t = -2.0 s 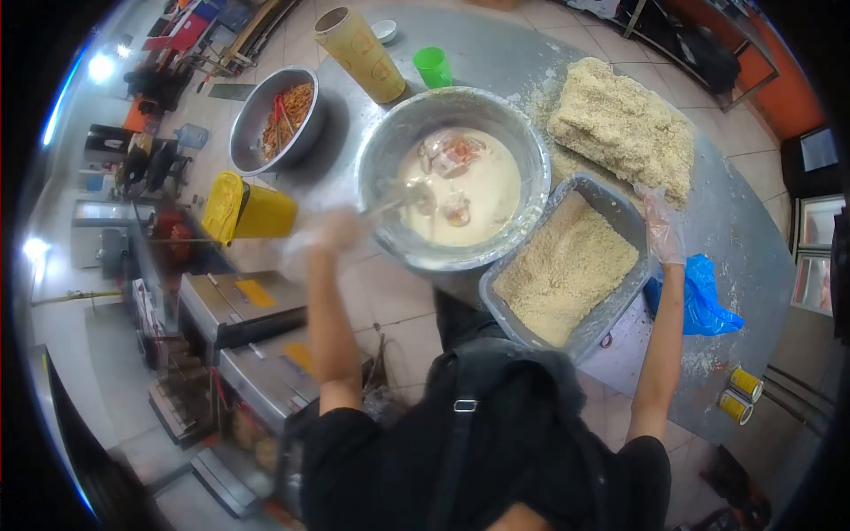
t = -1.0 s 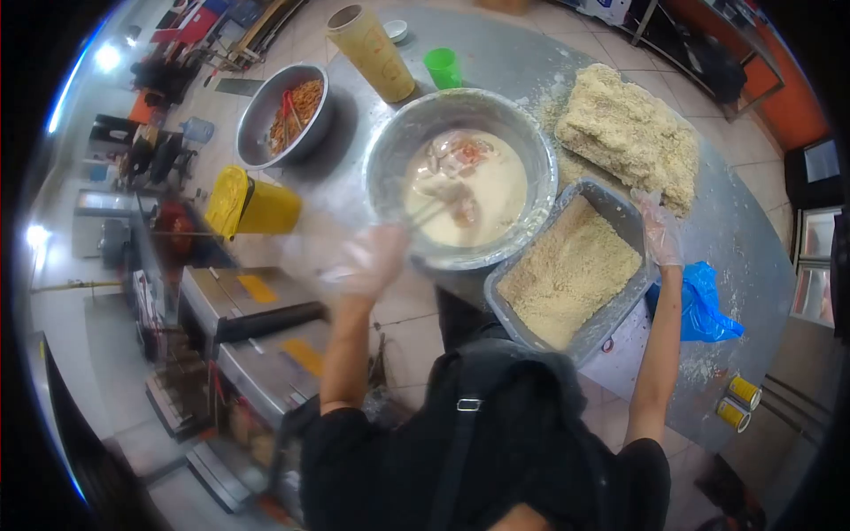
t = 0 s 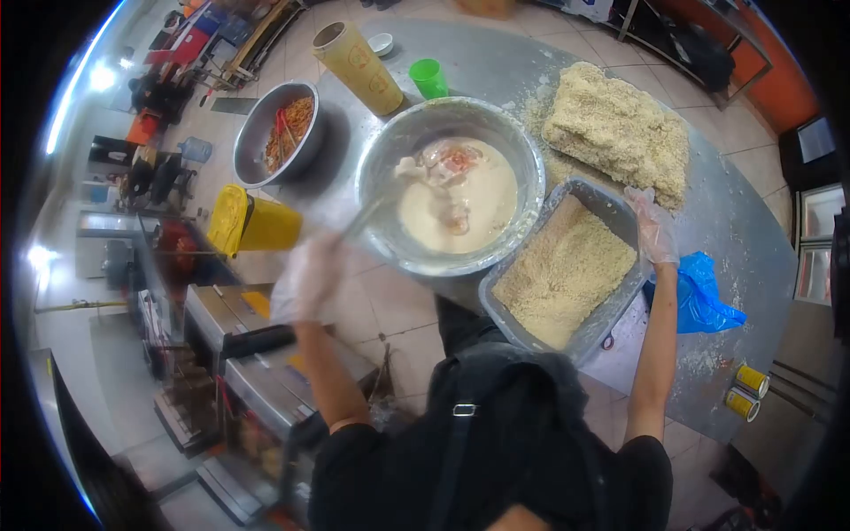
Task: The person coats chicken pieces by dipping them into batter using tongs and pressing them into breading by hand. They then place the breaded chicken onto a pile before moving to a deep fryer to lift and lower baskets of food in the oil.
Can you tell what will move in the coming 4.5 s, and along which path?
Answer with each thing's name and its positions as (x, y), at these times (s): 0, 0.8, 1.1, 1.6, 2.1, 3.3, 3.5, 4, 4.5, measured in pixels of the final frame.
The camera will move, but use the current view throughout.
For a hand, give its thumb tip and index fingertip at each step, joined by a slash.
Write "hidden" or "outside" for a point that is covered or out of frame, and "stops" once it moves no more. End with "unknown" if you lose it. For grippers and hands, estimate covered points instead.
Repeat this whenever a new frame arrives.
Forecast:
metal tongs with red handle: (368, 214) (523, 242) (419, 231) (428, 228) stops
chicken piece: (417, 173) (568, 282) (568, 282) (568, 282) hidden hidden hidden (582, 239) hidden
left hand: (346, 243)/(338, 239) (516, 252)/(500, 244) (417, 243)/(400, 236) (550, 259)/(538, 260) (550, 277)/(540, 258) (538, 314)/(530, 311) (538, 309)/(532, 304) (542, 289)/(535, 277) (540, 299)/(526, 288)
right hand: (637, 199)/(633, 194) (620, 219)/(617, 221) (612, 227)/(611, 235) (584, 202)/(580, 222) (582, 228)/(583, 225) (563, 236)/(579, 215) (572, 283)/(584, 250) (588, 260)/(591, 251) (556, 313)/(565, 308)

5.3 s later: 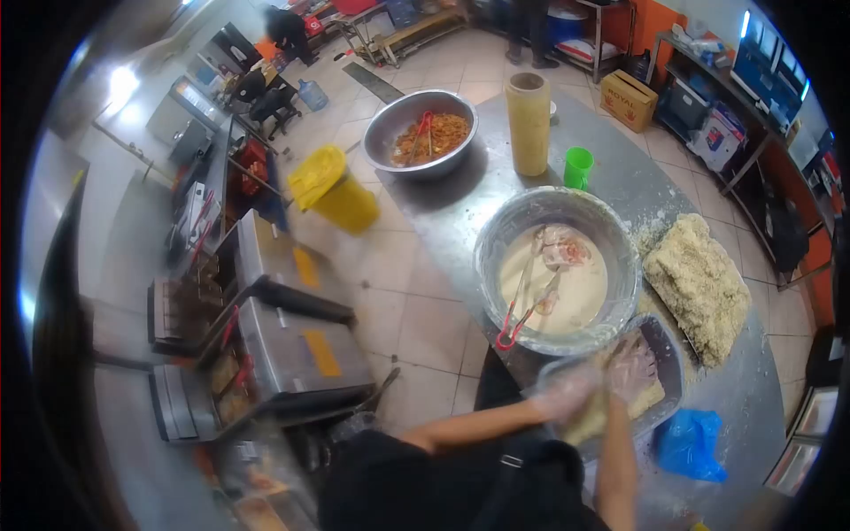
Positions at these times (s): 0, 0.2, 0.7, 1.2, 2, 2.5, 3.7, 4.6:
metal tongs with red handle: (525, 295) (525, 295) (525, 295) (525, 295) (525, 295) (525, 295) (524, 302) (504, 298)
chicken piece: hidden hidden hidden hidden (640, 372) (739, 311) hidden hidden
left hand: (586, 384)/(592, 374) (579, 384)/(582, 382) (576, 384)/(587, 374) (586, 393)/(585, 389) (596, 393)/(596, 385) (601, 387)/(595, 379) (508, 305)/(496, 298) (478, 304)/(481, 293)
right hand: (627, 338)/(644, 341) (618, 347)/(640, 338) (619, 349)/(638, 340) (611, 388)/(627, 371) (634, 381)/(644, 363) (732, 309)/(740, 300) (714, 334)/(727, 320) (714, 336)/(719, 324)

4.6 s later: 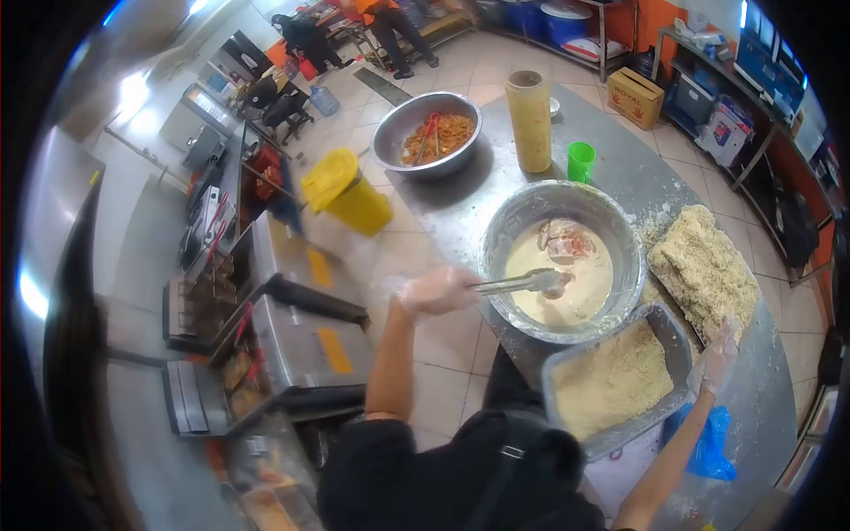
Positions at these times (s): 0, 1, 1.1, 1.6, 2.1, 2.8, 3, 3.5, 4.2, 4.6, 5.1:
metal tongs with red handle: (502, 285) (502, 259) (505, 266) (507, 252) (504, 252) (505, 255) (508, 255) (512, 274) (501, 276) (497, 261) (484, 260)
chicken piece: (556, 284) (539, 255) (542, 258) (537, 257) (537, 255) (545, 256) (558, 254) (535, 262) (539, 280) (534, 273) (528, 265)
left hand: (476, 291)/(480, 281) (486, 265)/(477, 260) (497, 273)/(486, 264) (507, 256)/(493, 252) (488, 253)/(479, 250) (479, 271)/(472, 273) (478, 267)/(479, 280) (502, 280)/(483, 276) (479, 285)/(468, 280) (481, 272)/(468, 267) (467, 273)/(452, 266)
right hand: (720, 325)/(726, 313) (720, 326)/(715, 318) (717, 324)/(712, 315) (709, 321)/(706, 315) (705, 325)/(701, 321) (702, 330)/(701, 324) (700, 329)/(701, 322) (699, 329)/(697, 323) (697, 329)/(691, 326) stops

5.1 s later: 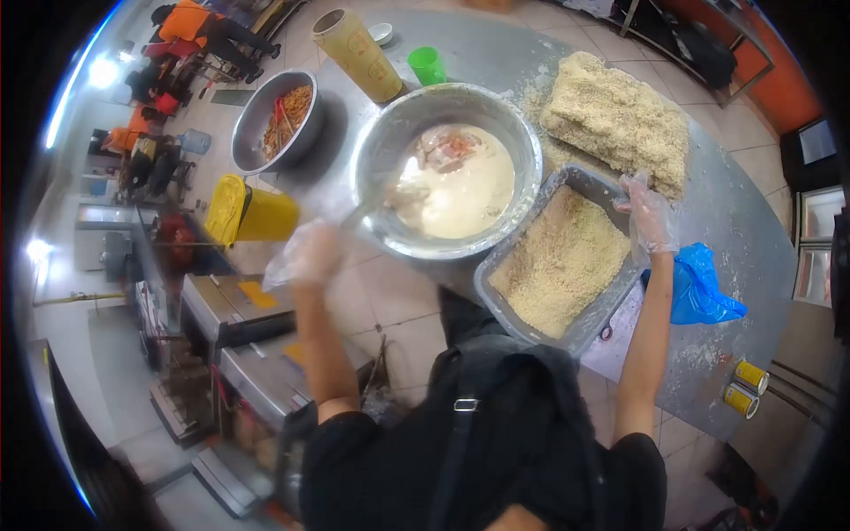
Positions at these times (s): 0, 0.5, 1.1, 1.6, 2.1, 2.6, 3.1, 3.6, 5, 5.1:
metal tongs with red handle: (361, 212) (374, 202) (359, 213) (383, 189) (372, 182) (370, 188) (415, 190) (415, 174) (400, 199) (392, 197)
chicken piece: (405, 194) hidden hidden (418, 187) (424, 175) (425, 180) (445, 184) (436, 188) (432, 190) (429, 189)
left hand: (348, 234)/(333, 235) (356, 210)/(349, 212) (339, 230)/(327, 232) (366, 200)/(353, 196) (333, 213)/(337, 207) (356, 202)/(349, 200) (394, 203)/(386, 195) (394, 176)/(387, 174) (386, 213)/(373, 213) (372, 218)/(361, 219)

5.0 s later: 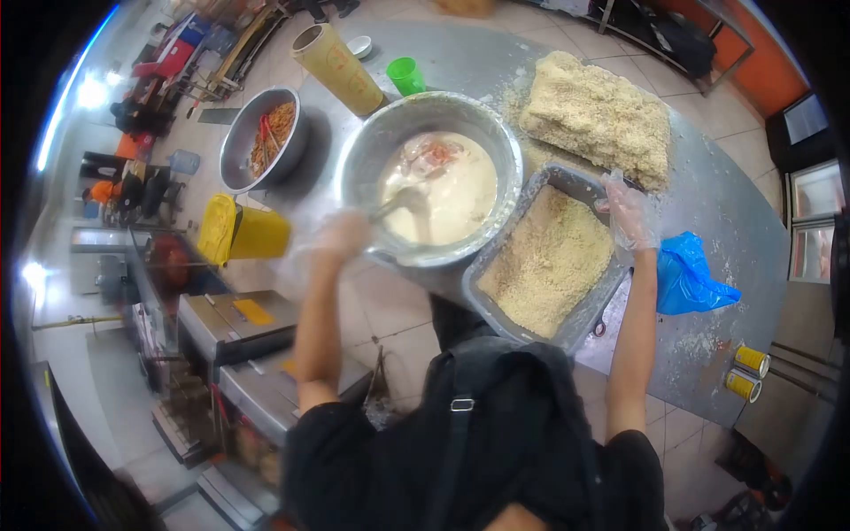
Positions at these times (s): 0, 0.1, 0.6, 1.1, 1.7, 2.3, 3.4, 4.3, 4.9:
metal tongs with red handle: (385, 210) (377, 209) (333, 213) (375, 214) (355, 217) (381, 219) (454, 292) (398, 221) (398, 221)
chicken piece: (416, 199) (413, 198) (401, 183) (408, 198) (409, 197) (403, 205) (563, 281) (563, 281) (554, 254)
left hand: (372, 224)/(360, 225) (359, 231)/(348, 232) (309, 242)/(308, 253) (366, 228)/(346, 232) (338, 247)/(335, 273) (371, 217)/(370, 233) (422, 310)/(405, 312) (526, 241)/(529, 258) (533, 266)/(515, 250)
right hand: (609, 185)/(608, 182) (609, 185)/(605, 182) (609, 181)/(605, 182) (610, 185)/(605, 181) (608, 181)/(604, 181) (608, 183)/(605, 179) (625, 185)/(611, 184) (551, 201)/(549, 231) (578, 264)/(566, 240)

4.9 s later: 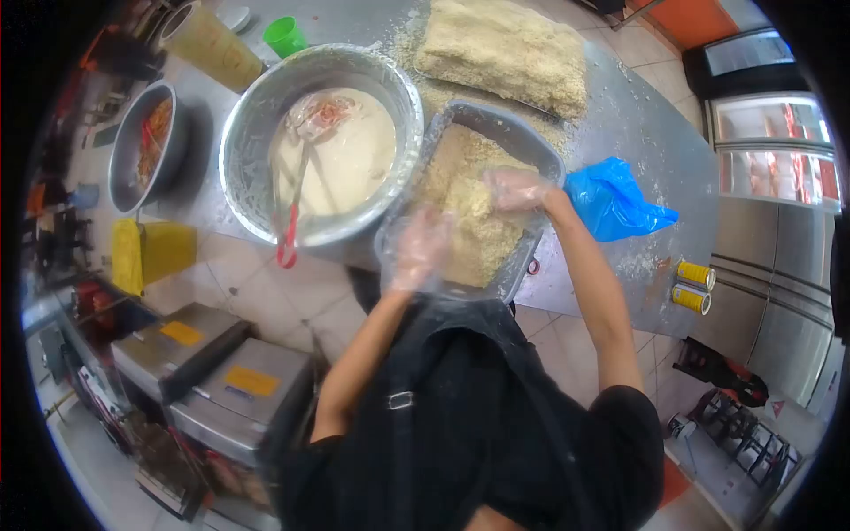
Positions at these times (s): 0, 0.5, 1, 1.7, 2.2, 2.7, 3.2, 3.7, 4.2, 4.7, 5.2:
chicken piece: (470, 198) (475, 190) (475, 190) (472, 186) (469, 183) (464, 200) (479, 189) (474, 186) (470, 183) (525, 62) (500, 73)
left hand: (450, 215)/(426, 201) (451, 216)/(430, 216) (454, 208)/(462, 222) (433, 206)/(422, 200) (425, 209)/(428, 212) (448, 215)/(428, 214) (480, 202)/(468, 210) (454, 226)/(438, 215) (445, 225)/(437, 222) (445, 224)/(433, 216) (450, 240)/(434, 214)
right hand: (499, 204)/(481, 180) (472, 226)/(472, 222) (490, 219)/(484, 229) (433, 162)/(457, 145) (466, 178)/(483, 150) (469, 190)/(467, 171) (510, 176)/(504, 179) (440, 162)/(464, 134) (470, 199)/(476, 164) (525, 63)/(532, 37) (487, 68)/(515, 38)

